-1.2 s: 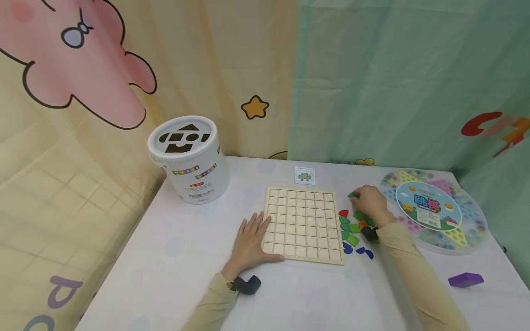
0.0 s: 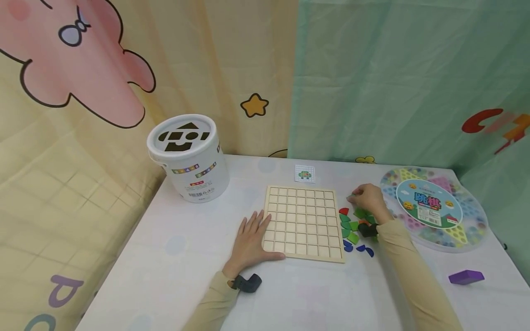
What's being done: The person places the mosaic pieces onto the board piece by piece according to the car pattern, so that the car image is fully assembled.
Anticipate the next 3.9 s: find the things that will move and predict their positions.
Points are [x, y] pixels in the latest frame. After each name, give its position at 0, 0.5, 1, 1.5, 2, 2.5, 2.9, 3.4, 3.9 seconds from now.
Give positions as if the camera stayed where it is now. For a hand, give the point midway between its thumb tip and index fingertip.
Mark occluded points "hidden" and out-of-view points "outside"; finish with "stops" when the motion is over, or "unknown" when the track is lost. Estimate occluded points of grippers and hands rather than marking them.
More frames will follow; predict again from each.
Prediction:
dark green quarter-circle tile: [347, 194] [344, 194] [299, 209] [292, 209] stops
right hand: [352, 198] [340, 197] [300, 209] [291, 207] [291, 207] [293, 210] [319, 210] [358, 213] [361, 216]

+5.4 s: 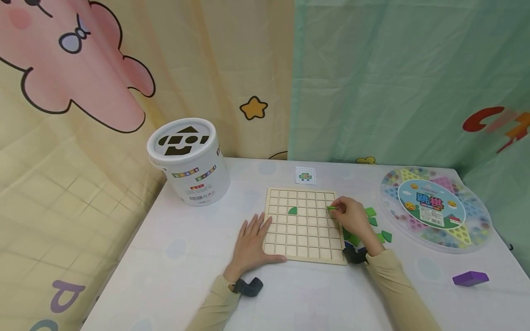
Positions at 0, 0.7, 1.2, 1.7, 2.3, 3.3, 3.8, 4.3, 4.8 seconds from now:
light green square tile: [332, 208] [303, 210] stops
right hand: [331, 210] [304, 212] [304, 209] [303, 210] [310, 216] [383, 238] [386, 241] stops

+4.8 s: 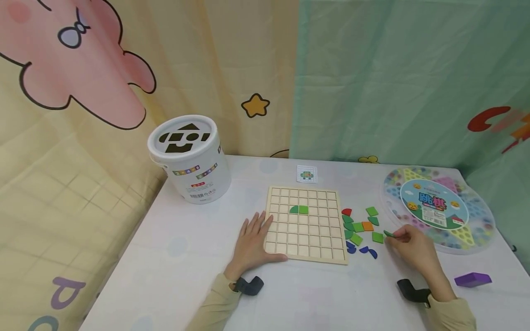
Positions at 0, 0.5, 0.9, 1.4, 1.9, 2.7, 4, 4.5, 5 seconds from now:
dark green quarter-circle tile: [388, 234] [346, 215] [327, 205] [316, 208] stops
right hand: [391, 241] [347, 219] [326, 207] [315, 208] [310, 208] [312, 210] [356, 216] [349, 222] [351, 221]

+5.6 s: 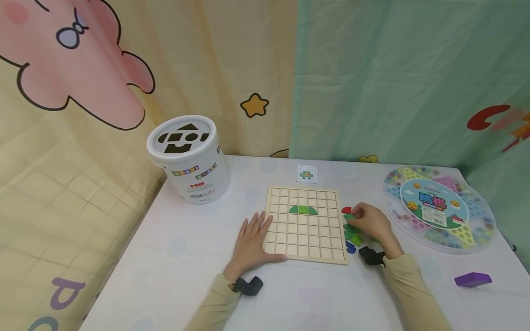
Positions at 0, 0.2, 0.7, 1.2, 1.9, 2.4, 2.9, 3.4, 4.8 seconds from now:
dark green quarter-circle tile: [348, 217] [348, 217] [345, 212] [308, 217] [283, 218] stops
right hand: [351, 220] [350, 218] [343, 215] [307, 219] [282, 217] [282, 217] [282, 216] [283, 217] [369, 214]

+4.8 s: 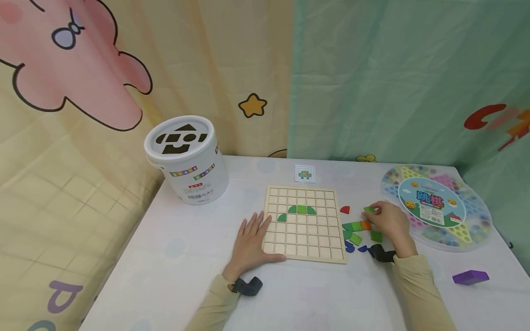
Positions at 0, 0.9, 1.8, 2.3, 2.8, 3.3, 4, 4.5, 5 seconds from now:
light green square tile: [369, 210] [367, 210] [365, 210] [365, 208] [340, 207] [312, 217] [291, 221] stops
right hand: [368, 214] [368, 213] [367, 213] [365, 210] [339, 210] [311, 220] [290, 222] stops

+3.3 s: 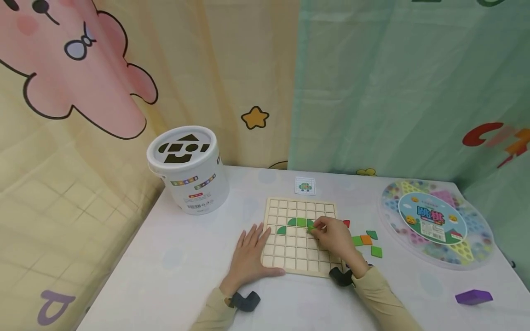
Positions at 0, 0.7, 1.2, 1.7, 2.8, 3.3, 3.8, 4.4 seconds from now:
light green square tile: [311, 229] [290, 232] stops
right hand: [311, 232] [290, 233] [290, 231] [291, 229] [304, 237] [357, 237] [365, 242] [366, 242]

